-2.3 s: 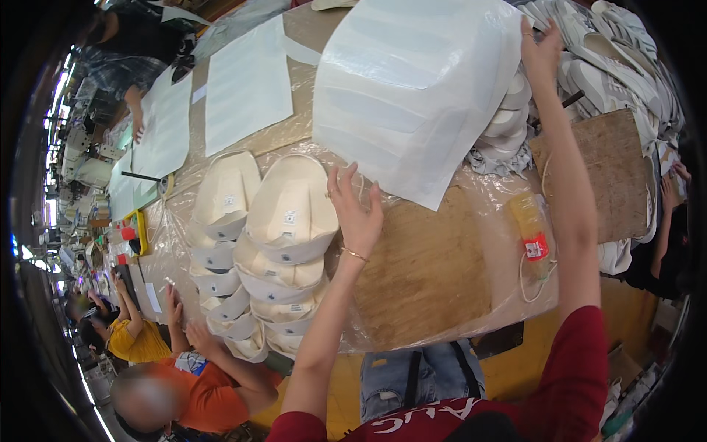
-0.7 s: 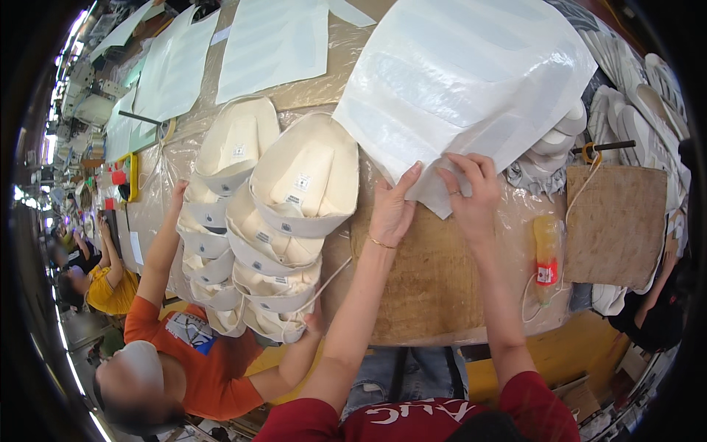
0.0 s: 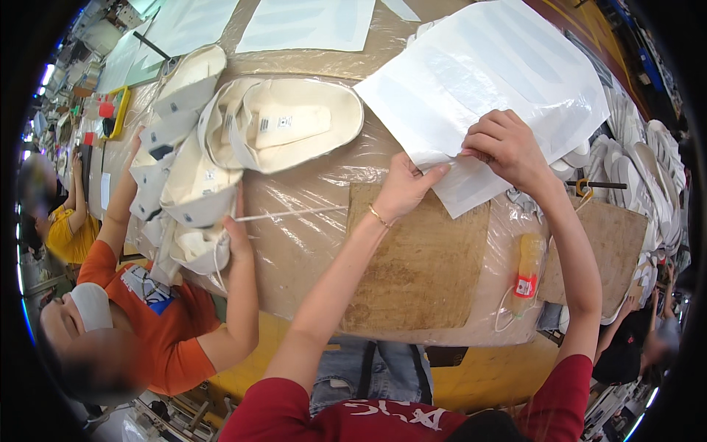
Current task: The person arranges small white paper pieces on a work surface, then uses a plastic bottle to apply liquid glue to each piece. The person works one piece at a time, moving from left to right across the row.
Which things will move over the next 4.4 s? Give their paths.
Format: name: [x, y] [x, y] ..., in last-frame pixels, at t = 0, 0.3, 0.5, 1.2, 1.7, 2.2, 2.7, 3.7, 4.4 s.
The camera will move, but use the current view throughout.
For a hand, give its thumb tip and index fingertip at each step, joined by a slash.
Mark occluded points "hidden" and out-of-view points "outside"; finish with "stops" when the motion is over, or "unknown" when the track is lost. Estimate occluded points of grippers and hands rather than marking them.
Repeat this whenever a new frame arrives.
large glossy white backing sheet: [486, 99] [478, 101] [475, 104] [448, 157] stops
curved white paper strip: [425, 138] [430, 125] [407, 65] [470, 247] [439, 308] [434, 299] [431, 328] [413, 261] [415, 292]
brown wooden work board: [414, 260] [414, 260] [414, 260] [414, 260] [382, 282] stops
left hand: [446, 169]/[447, 156] [440, 175]/[438, 162] [431, 174]/[429, 165] [411, 236]/[396, 197] [368, 314]/[365, 268] [424, 323]/[424, 291] [412, 334]/[428, 301] [389, 262]/[384, 254] [415, 293]/[409, 262]
right hand: [467, 155]/[470, 146] [450, 105]/[457, 98] [414, 23]/[418, 23] [510, 263]/[544, 226] [463, 321]/[470, 301] [435, 356]/[439, 323] [457, 302]/[451, 283] [455, 264]/[455, 258] [427, 309]/[429, 289]

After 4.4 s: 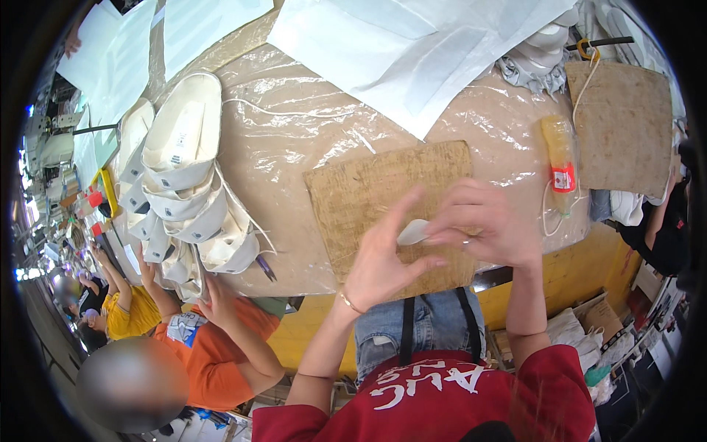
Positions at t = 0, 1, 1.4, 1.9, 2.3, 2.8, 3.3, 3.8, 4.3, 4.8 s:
large glossy white backing sheet: [414, 44] [414, 44] [414, 44] [414, 44] [414, 44] outside outside outside outside outside
curved white paper strip: [418, 231] [422, 171] [417, 168] [410, 170] [412, 167] [404, 164] stops
curved white paper strip: hidden [364, 17] [364, 17] [364, 17] [364, 17] [364, 17] [370, 2] [361, 3] [354, 2] [296, 17]
left hand: [425, 228]/[406, 196] [380, 177]/[374, 179] [375, 179]/[369, 180] [370, 181]/[362, 181] [428, 198]/[403, 159] [357, 64]/[317, 63] [340, 18]/[273, 12] [425, 56]/[416, 18] [432, 36]/[420, 31] [250, 28]/[259, 36]
right hand: [440, 244]/[434, 222] [451, 162]/[471, 131] [443, 158]/[476, 126] [437, 159]/[481, 120] [454, 151]/[480, 127] [446, 47]/[460, 40] [436, 33]/[443, 42] [432, 38]/[436, 45] [449, 18]/[475, 12] [438, 7]/outside

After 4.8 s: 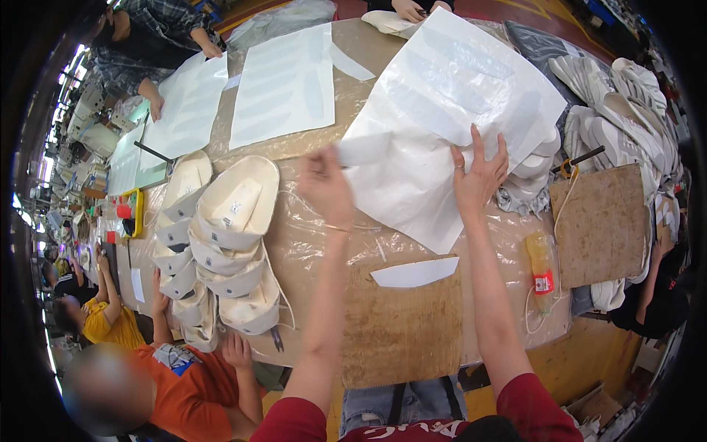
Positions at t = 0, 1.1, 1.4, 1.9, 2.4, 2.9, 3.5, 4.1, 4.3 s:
large glossy white backing sheet: [447, 122] [430, 157] [437, 142] [437, 142] [429, 154] [419, 185] stops
curved white paper strip: [362, 149] [379, 205] [379, 188] [358, 172] [397, 209] [412, 309] [408, 302] stops
left hand: [328, 145]/[331, 152] [388, 245]/[378, 225] [343, 174]/[340, 167] [359, 176]/[362, 176] [355, 181]/[327, 155] [396, 292]/[407, 281] [369, 302]/[379, 299] [374, 303]/[373, 299] [373, 304]/[365, 296]
right hand: [456, 149]/[475, 131] [380, 183]/[373, 181] [384, 179]/[382, 180] [369, 183]/[363, 162] [424, 222]/[421, 210] [435, 310]/[435, 277] [442, 291]/[443, 280] [442, 294]/[447, 285] [441, 292]/[452, 279]

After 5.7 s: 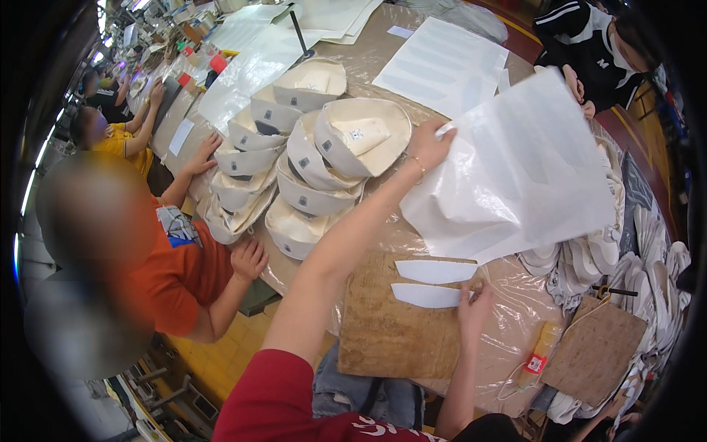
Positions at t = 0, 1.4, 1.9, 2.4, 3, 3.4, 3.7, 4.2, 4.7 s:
large glossy white backing sheet: [514, 171] [446, 211] [440, 218] stops
curved white paper strip: [426, 295] [494, 356] stops
curved white paper strip: [492, 235] [492, 235] [448, 278] [448, 277] [445, 284] [428, 356] [447, 378] [458, 360] [463, 372]
left hand: [455, 131]/[446, 129] [438, 250]/[447, 233] unknown
right hand: [467, 286]/[484, 282] [468, 250]/[475, 241] [472, 249]/[479, 243] [475, 244]/[481, 245] [461, 283]/[462, 271] [429, 399]/[430, 397] [485, 389]/[514, 382] [465, 383]/[465, 371] [476, 389]/[481, 385]

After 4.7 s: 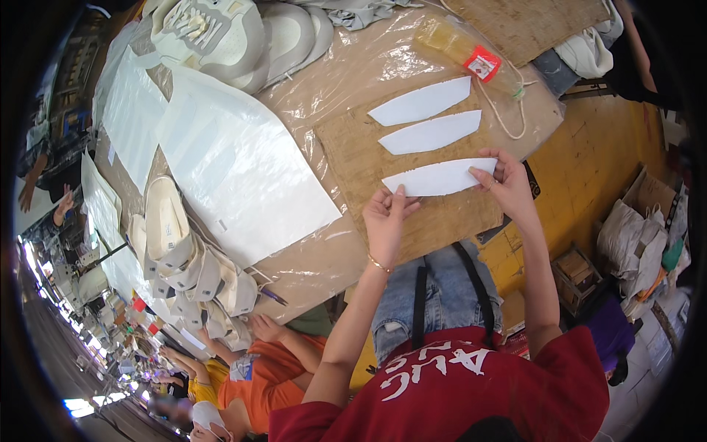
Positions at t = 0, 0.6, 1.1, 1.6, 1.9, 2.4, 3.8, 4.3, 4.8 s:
large glossy white backing sheet: [237, 166] [237, 166] [237, 166] [232, 168] [253, 180] [261, 188] stops
curved white paper strip: [440, 178] [445, 165] stops
curved white paper strip: [181, 215] [181, 215] [181, 215] [181, 215] [181, 215] [203, 237] [198, 254] [233, 282] [452, 228]
left hand: [400, 187]/[406, 191] [417, 183]/[410, 185] [443, 204]/[426, 169] [307, 174]/[269, 162] [348, 198]/[309, 185] [332, 193]/[296, 180] [222, 243]/[224, 243] [224, 298]/[249, 269] [430, 235]/[425, 225]
right hand: [476, 169]/[478, 155] [490, 139]/[492, 136] [467, 166]/[475, 136] [273, 149]/[270, 134] [272, 163]/[273, 148] [279, 167]/[283, 156] [283, 189]/[265, 164] [269, 284]/[256, 230] [485, 193]/[461, 203]

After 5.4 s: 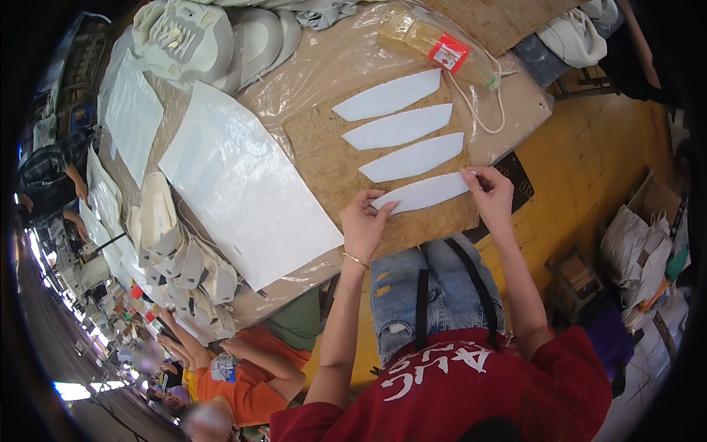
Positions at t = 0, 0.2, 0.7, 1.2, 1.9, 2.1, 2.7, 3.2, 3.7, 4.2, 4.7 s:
large glossy white backing sheet: [241, 188] [241, 188] [241, 188] [241, 188] [242, 191] [257, 194] stops
curved white paper strip: [422, 193] [418, 190] [428, 189] [423, 190] [410, 184] stops
curved white paper strip: [244, 160] [244, 160] [244, 160] [244, 160] [244, 160] [244, 160] [244, 160] [260, 185] [251, 187] [202, 262] [299, 227]
left hand: [393, 204]/[383, 198] [393, 201]/[379, 196] [428, 225]/[410, 187] [415, 224]/[381, 189] [334, 183]/[298, 166] [304, 191]/[267, 181] [276, 190]/[236, 183] [275, 188]/[237, 183] [249, 177]/[236, 175] [170, 288]/[171, 280] [314, 271]/[291, 240]
right hand: [464, 172]/[468, 174] [461, 172]/[468, 171] [469, 163]/[481, 160] [476, 166]/[481, 161] [362, 130]/[363, 120] [246, 154]/[246, 140] [254, 170]/[260, 161] [249, 169]/[258, 162] [220, 178]/[219, 163] [249, 189]/[238, 162] [281, 241]/[282, 208]

